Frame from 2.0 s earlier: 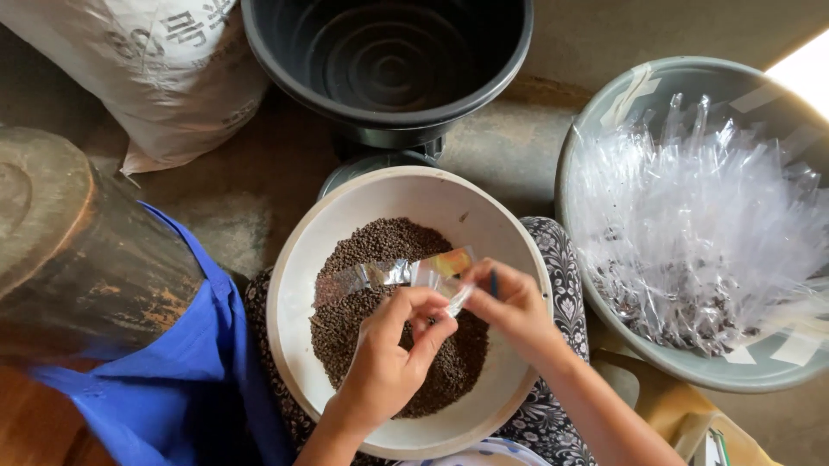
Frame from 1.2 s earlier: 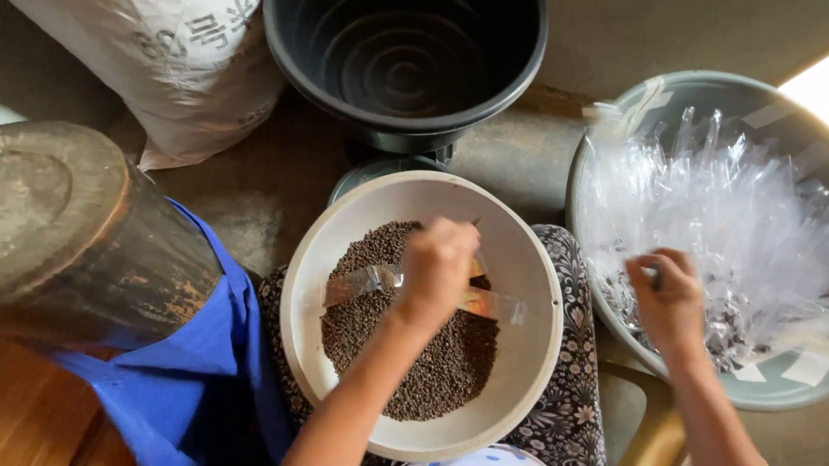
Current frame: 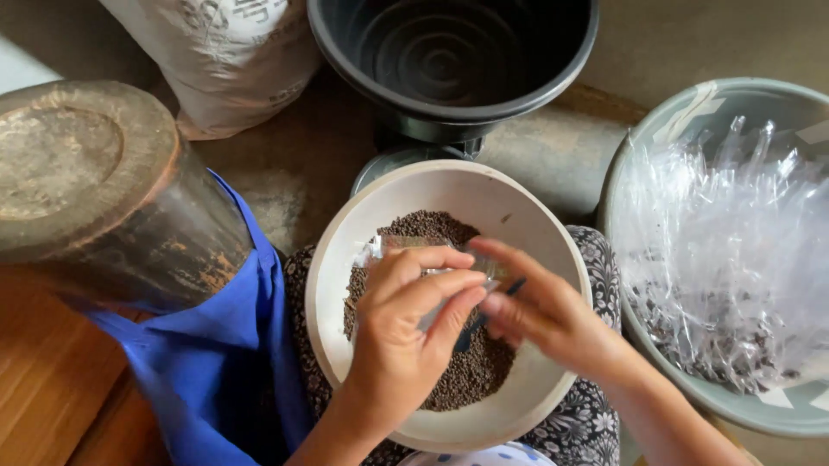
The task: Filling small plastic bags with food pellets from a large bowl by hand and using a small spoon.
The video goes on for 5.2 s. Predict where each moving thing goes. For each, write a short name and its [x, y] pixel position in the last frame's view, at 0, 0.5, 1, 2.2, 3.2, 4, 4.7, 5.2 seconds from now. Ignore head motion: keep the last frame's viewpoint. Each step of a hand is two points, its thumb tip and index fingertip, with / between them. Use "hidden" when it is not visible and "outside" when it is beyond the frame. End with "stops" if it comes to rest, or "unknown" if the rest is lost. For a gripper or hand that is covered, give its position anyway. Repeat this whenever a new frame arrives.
small blue spoon: [490, 311] [482, 327] [587, 287] [518, 275] [550, 357] hidden hidden [473, 305]
narrow clear plastic bag: [477, 282] [461, 365] [502, 347] [489, 272] [465, 263] hidden hidden hidden
narrow clear plastic bag: hidden [459, 288] [459, 288] [459, 288] [459, 288] [474, 283] [454, 338] [418, 368]
left hand: [482, 296]/[483, 279] [499, 395]/[424, 343] [525, 362]/[496, 302] [485, 302]/[498, 310] [402, 173]/[402, 175] [521, 271]/[525, 269] [520, 339]/[513, 333] [461, 370]/[430, 361]
right hand: [488, 305]/[475, 246] [477, 323]/[479, 335] [599, 277]/[571, 287] [492, 274]/[503, 278] [528, 356]/[524, 360] [489, 283]/[478, 272] [475, 306]/[463, 270] [472, 276]/[467, 303]

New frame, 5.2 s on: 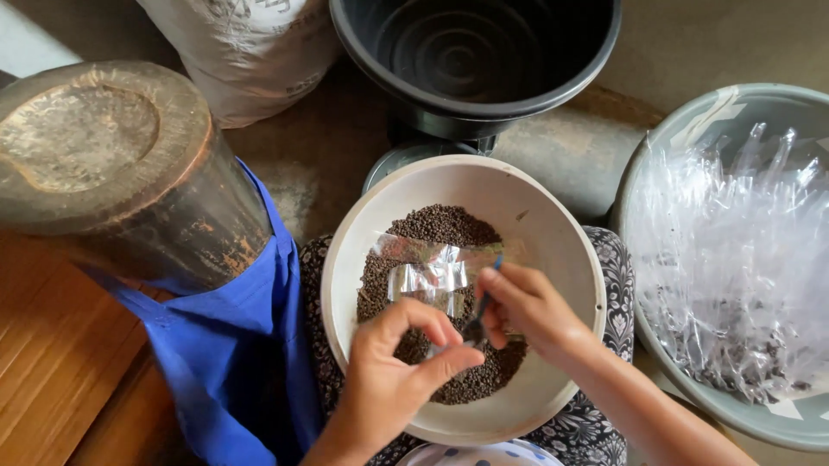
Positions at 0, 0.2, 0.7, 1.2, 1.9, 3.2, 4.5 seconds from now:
small blue spoon: [486, 300] [517, 305] [508, 339] [498, 373] [533, 312] hidden [555, 266]
narrow clear plastic bag: [447, 347] [482, 356] [483, 323] [462, 317] [493, 321] hidden hidden
narrow clear plastic bag: [430, 277] [430, 277] hidden hidden hidden [444, 271] [502, 310]
left hand: [478, 360]/[447, 349] [515, 369]/[489, 334] [544, 341]/[504, 258] [458, 282]/[463, 258] [485, 304]/[481, 303] [456, 309]/[463, 292] [508, 331]/[489, 307]
right hand: [486, 272]/[480, 299] [518, 286]/[507, 306] [480, 346]/[466, 322] [493, 372]/[472, 373] [508, 326]/[502, 345] [701, 299]/[702, 299] [560, 265]/[533, 266]

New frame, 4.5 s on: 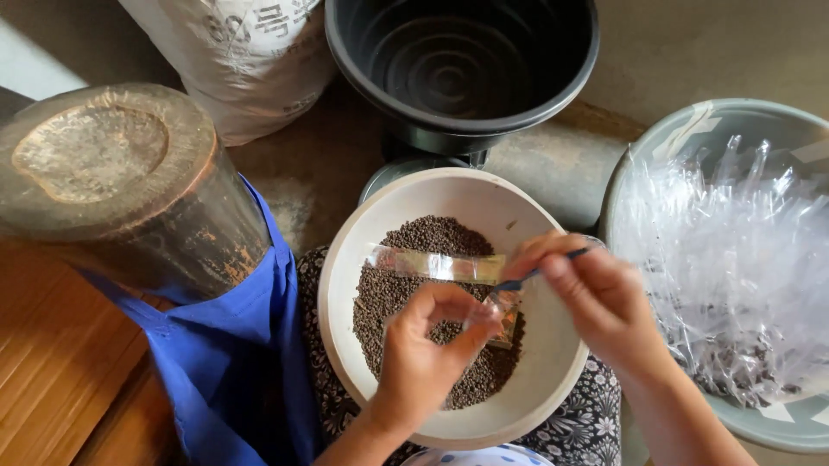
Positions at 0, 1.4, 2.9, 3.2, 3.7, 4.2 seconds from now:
small blue spoon: [541, 267] [522, 284] [498, 294] [503, 288] [535, 301] [517, 337]
narrow clear plastic bag: [505, 326] hidden [476, 288] [469, 314] [495, 353] [474, 318]
left hand: [499, 330]/[480, 307] [490, 314]/[484, 299] [506, 281]/[514, 265] [479, 363]/[439, 345] [526, 367]/[507, 346] [533, 308]/[516, 292]
right hand: [547, 266]/[521, 267] [497, 292]/[494, 284] [491, 301]/[475, 295] [502, 288]/[506, 299] [534, 289]/[526, 310] [483, 344]/[476, 293]

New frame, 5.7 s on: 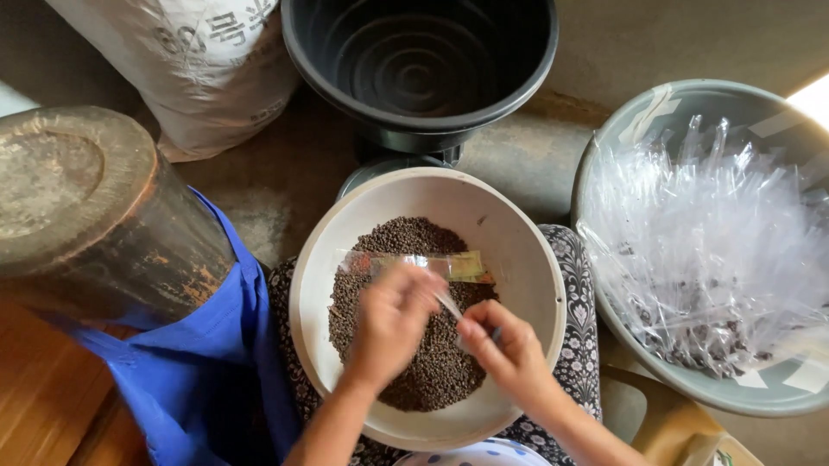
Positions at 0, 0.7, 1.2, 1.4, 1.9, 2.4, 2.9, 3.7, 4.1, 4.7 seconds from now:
small blue spoon: [496, 337] [652, 301] [472, 299] [474, 311] [543, 278] [571, 259] [499, 276] [498, 307] [508, 347] [617, 289]
narrow clear plastic bag: hidden [415, 268] [412, 328] [415, 373] [465, 319] [497, 285] [469, 310] [460, 308] [430, 270] hidden
narrow clear plastic bag: [414, 265] [414, 265] [414, 265] [414, 265] [414, 265] [414, 265] [414, 265] [414, 265] [414, 265] [438, 256]
left hand: [432, 281]/[439, 292] [486, 273]/[487, 278] [433, 383]/[387, 359] [451, 352]/[405, 343] [492, 322]/[477, 290] [457, 317]/[461, 342] [458, 321]/[468, 313] [476, 339]/[468, 321] [365, 201]/[373, 204] [445, 248]/[447, 241]
right hand: [464, 329]/[459, 332] [663, 280]/[631, 285] [471, 297]/[479, 308] [472, 307]/[477, 327] [533, 294]/[511, 279] [534, 262]/[529, 264] [484, 282]/[469, 275] [469, 307]/[471, 282] [489, 342]/[480, 342] [632, 269]/[604, 277]

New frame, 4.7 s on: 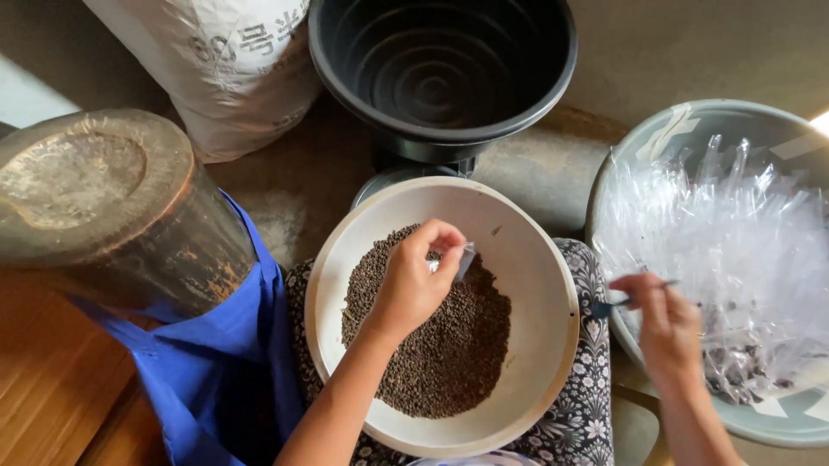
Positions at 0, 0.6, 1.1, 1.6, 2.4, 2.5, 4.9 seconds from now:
small blue spoon: [631, 299] [557, 307] [502, 312] [487, 336] [460, 379] [459, 379] hidden
narrow clear plastic bag: [456, 260] [465, 303] [454, 370] [495, 294] [450, 335] [449, 336] hidden
left hand: [461, 253]/[463, 245] [492, 301]/[500, 292] [481, 351]/[460, 339] [499, 300]/[478, 275] [439, 277]/[449, 275] [437, 278]/[447, 268] unknown
right hand: [646, 280]/[617, 287] [469, 314]/[467, 321] [497, 294]/[497, 321] [478, 337]/[476, 328] [476, 369]/[448, 354] [474, 373]/[447, 363] [615, 353]/[635, 339]

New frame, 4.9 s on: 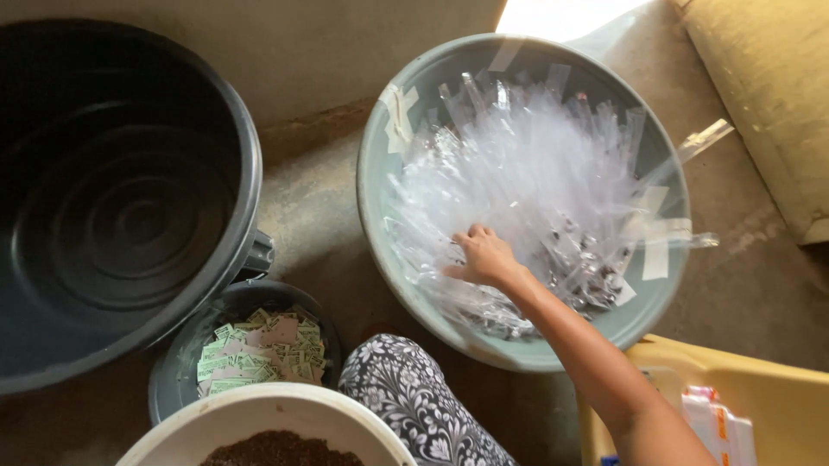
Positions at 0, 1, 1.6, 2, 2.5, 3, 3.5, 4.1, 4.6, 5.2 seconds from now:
stack of narrow plastic bags: hidden [594, 303] [559, 254] outside outside outside hidden outside outside outside
clear wrapper with orange print: hidden [592, 300] [568, 226] outside outside outside outside [172, 387] outside outside
right hand: [449, 272]/[456, 242] [584, 305]/[589, 270] [589, 219]/[611, 188] outside outside outside outside [209, 315]/[201, 304] outside/[234, 465] outside

